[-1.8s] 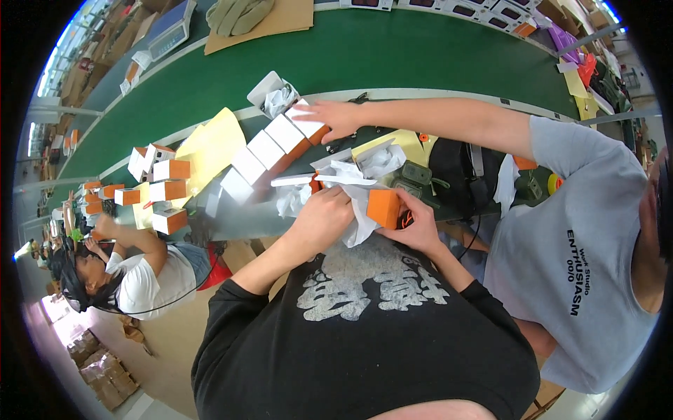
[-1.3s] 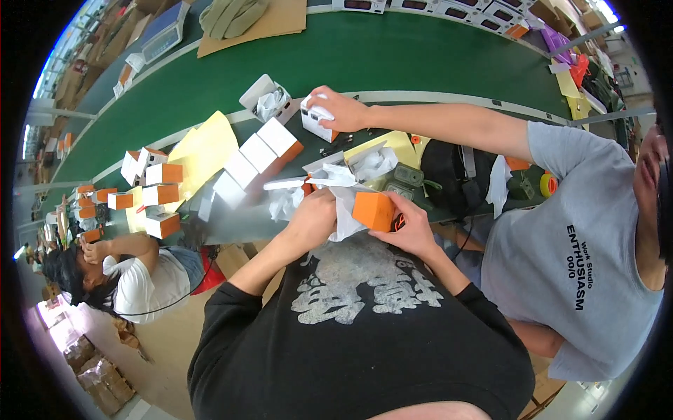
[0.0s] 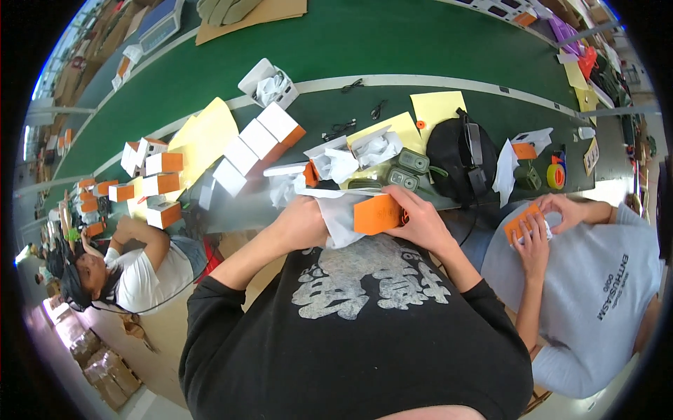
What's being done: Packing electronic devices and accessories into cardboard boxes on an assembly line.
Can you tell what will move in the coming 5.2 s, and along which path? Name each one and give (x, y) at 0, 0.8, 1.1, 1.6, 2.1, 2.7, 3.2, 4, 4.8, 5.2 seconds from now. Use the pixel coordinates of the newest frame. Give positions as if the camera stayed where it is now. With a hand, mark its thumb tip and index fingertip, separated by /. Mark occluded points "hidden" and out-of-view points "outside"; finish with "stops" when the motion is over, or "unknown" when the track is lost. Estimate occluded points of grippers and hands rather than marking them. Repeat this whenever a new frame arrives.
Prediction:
orange and white cardboard box: (366, 211) (368, 208) (379, 202) (435, 167) (410, 101) (353, 101) stops
white protective bag: (338, 218) (334, 224) (336, 211) (296, 239) (327, 222) (331, 205) (325, 199) (420, 118) (400, 113) (400, 113)
green walkie-talkie: hidden hidden hidden hidden (298, 242) hidden hidden (337, 186) (374, 196) (377, 201)
left hand: (337, 232)/(347, 208) (320, 239)/(329, 208) (327, 234)/(336, 203) (295, 267)/(286, 232) (320, 243)/(313, 216) (327, 228)/(327, 197) (330, 216)/(327, 182) (317, 200)/(302, 159) (352, 211)/(359, 191) (287, 188)/(289, 177)
right hand: (385, 229)/(385, 191) (384, 223)/(385, 186) (384, 225)/(386, 182) (435, 202)/(452, 163) (415, 127)/(428, 98) (399, 183)/(401, 163) (370, 217)/(372, 197) (416, 165)/(436, 133) (373, 224)/(378, 184) (385, 225)/(392, 190)

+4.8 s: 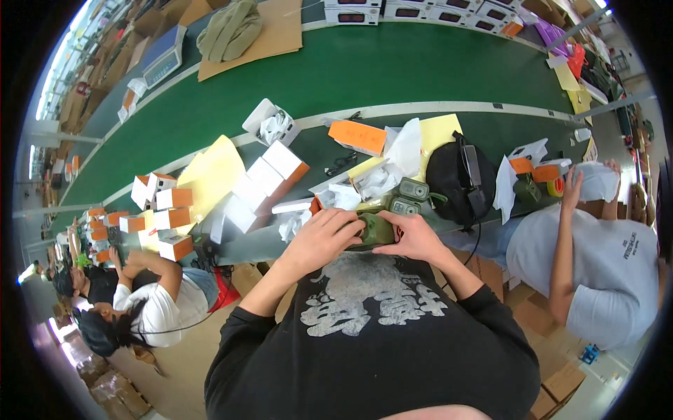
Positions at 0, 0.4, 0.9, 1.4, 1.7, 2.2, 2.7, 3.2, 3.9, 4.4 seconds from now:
green walkie-talkie: (374, 229) (379, 232) (457, 158) (409, 149) (395, 155) (403, 163) stops
bunch of orange and black knobs: hidden hidden hidden hidden hidden hidden hidden hidden (423, 201) (397, 224)
small orange and black knob: (418, 151) (418, 151) (418, 151) (418, 151) (418, 151) (418, 151) (429, 138) hidden hidden hidden
small orange and black knob: hidden hidden (357, 241) (373, 228) (361, 225) (362, 233) (370, 236) hidden hidden hidden
left hand: (356, 243)/(361, 224) (295, 227)/(295, 217) (359, 242)/(364, 239) (375, 233)/(381, 228) (361, 229)/(373, 228) (368, 238)/(374, 234) (378, 245)/(380, 235) (395, 237)/(409, 223) (261, 201)/(231, 189) (253, 227)/(218, 223)
right hand: (377, 252)/(379, 215) (389, 253)/(393, 219) (451, 174)/(465, 164) (401, 166)/(415, 152) (389, 172)/(397, 153) (417, 151)/(417, 148) (427, 141)/(427, 132) (403, 208)/(388, 205) (430, 182)/(424, 186) (390, 227)/(383, 221)

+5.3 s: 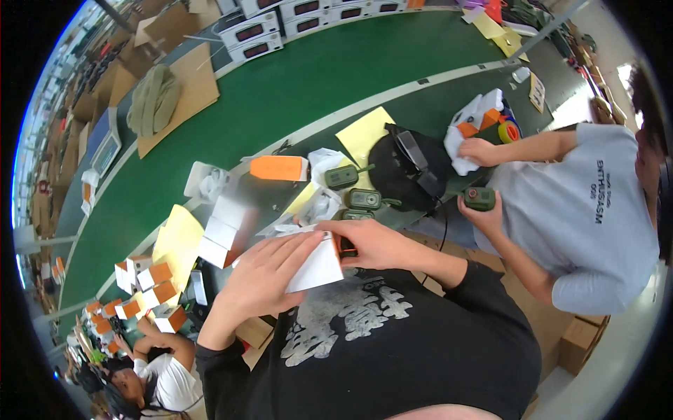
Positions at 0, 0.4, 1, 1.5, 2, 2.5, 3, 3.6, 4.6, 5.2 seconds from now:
orange and white cardboard box: (313, 262) (318, 245) (326, 242) (325, 256) (323, 255) (315, 257) (313, 255) (309, 262) (305, 251) (310, 254)
bunch of orange and black knobs: (347, 248) (380, 212) (347, 220) (353, 252) (350, 251) hidden hidden (354, 249) (353, 239) (357, 248)
left hand: (296, 288)/(316, 230) (305, 269)/(326, 247) (304, 264)/(327, 268) (314, 270)/(313, 238) (309, 277)/(316, 250) (306, 282)/(310, 246) (295, 278)/(304, 249) (291, 263)/(288, 234) (285, 269)/(277, 249) (291, 267)/(290, 253)
right hand: (336, 266)/(312, 228) (363, 238)/(344, 206) (361, 251)/(311, 229) (346, 275)/(328, 236) (344, 272)/(330, 236) (339, 269)/(322, 235) (333, 276)/(320, 237) (348, 273)/(331, 233) (346, 261)/(328, 221) (348, 272)/(336, 230)

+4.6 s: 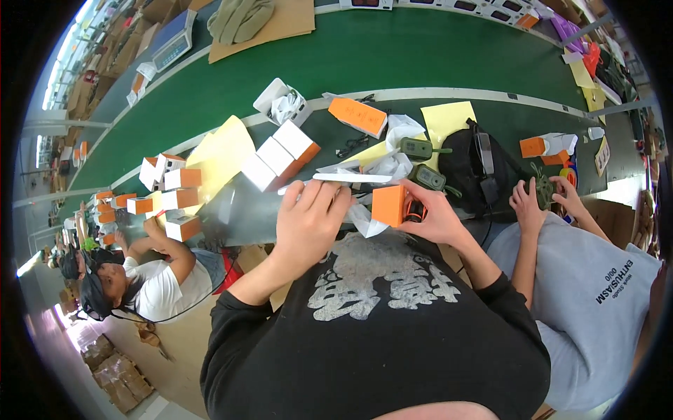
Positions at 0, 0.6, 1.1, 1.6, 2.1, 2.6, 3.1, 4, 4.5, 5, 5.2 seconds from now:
orange and white cardboard box: (370, 202) (372, 207) (408, 190) (393, 190) (380, 200) (366, 218) (380, 212) (325, 125) (318, 139) stops
white protective bag: (364, 219) (365, 227) (407, 196) (392, 211) (376, 221) (356, 231) (311, 253) (263, 223) (295, 213) (356, 221) (356, 221)
bunch of orange and black knobs: (414, 210) (415, 220) (443, 208) (430, 210) (423, 219) (405, 226) (418, 220) (362, 129) (363, 178) (390, 225) (396, 228)
left hand: (344, 212)/(346, 189) (348, 213)/(354, 199) (319, 134)/(318, 133) (382, 234)/(384, 192) (365, 212)/(365, 205) (347, 236)/(347, 227) (290, 276)/(274, 263) (232, 241)/(225, 232) (266, 228)/(266, 218) (352, 240)/(360, 231) (365, 253)/(363, 245)
right hand: (399, 228)/(396, 183) (397, 240)/(400, 195) (425, 226)/(424, 188) (413, 227)/(414, 181) (403, 239)/(402, 195) (392, 241)/(386, 201) (407, 237)/(400, 199) (356, 147)/(349, 110) (356, 204)/(324, 149) (376, 240)/(364, 201) (382, 241)/(376, 206)

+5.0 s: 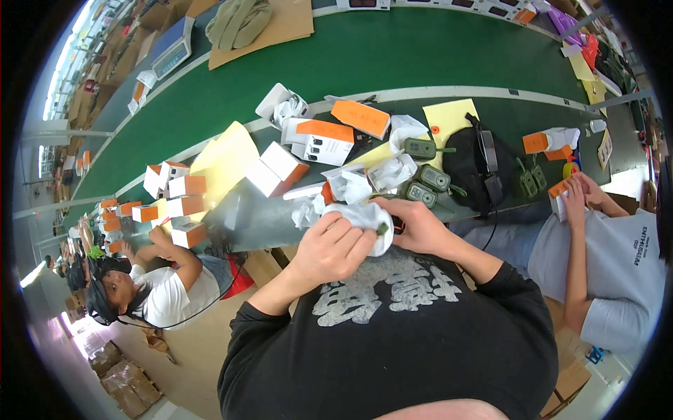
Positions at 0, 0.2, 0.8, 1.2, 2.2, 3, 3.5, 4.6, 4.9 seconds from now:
green walkie-talkie: hidden (369, 228) (377, 228) (371, 233) (379, 225) (372, 228) (356, 231) (376, 225) (380, 214)
left hand: (360, 241)/(368, 232) (373, 253)/(371, 246) (380, 264)/(372, 252) (385, 269)/(370, 260) (389, 260)/(377, 255) (365, 247)/(371, 240) (349, 242)/(356, 222) (354, 236)/(369, 216) (348, 231)/(361, 214)
right hand: (383, 240)/(371, 201) (389, 241)/(383, 206) (391, 243)/(383, 207) (399, 238)/(387, 203) (383, 241)/(370, 199) (390, 242)/(378, 208) (384, 243)/(376, 211) (381, 235)/(374, 200) (397, 226)/(392, 202)

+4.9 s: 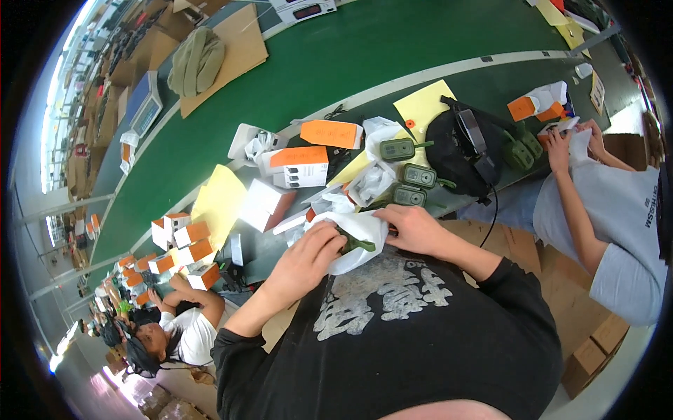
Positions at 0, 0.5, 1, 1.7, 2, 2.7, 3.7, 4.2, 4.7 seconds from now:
white protective bag: (354, 235) (313, 162) (321, 152) stops
green walkie-talkie: (352, 243) (245, 221) (321, 235) (376, 239) (380, 237) (415, 95) (413, 105) stops
bunch of orange and black knobs: (391, 230) (375, 228) (355, 225) (395, 240) (395, 241) hidden (392, 216) hidden hidden
small orange and black knob: hidden hidden hidden (360, 241) (366, 239) (352, 228) (384, 215) hidden hidden
left hand: (333, 258)/(340, 241) (233, 253)/(225, 237) (303, 251)/(302, 233) (367, 252)/(363, 229) (372, 248)/(367, 227) (352, 235)/(355, 218) (383, 226)/(385, 206) (260, 216)/(238, 205) (276, 218)/(246, 198)
right hand: (386, 238)/(375, 216) (348, 145)/(350, 136) (353, 253)/(314, 199) (382, 258)/(372, 222) (380, 256)/(372, 221) (420, 112)/(430, 102) (393, 188)/(374, 201) (417, 122)/(419, 117) (414, 138)/(414, 129)

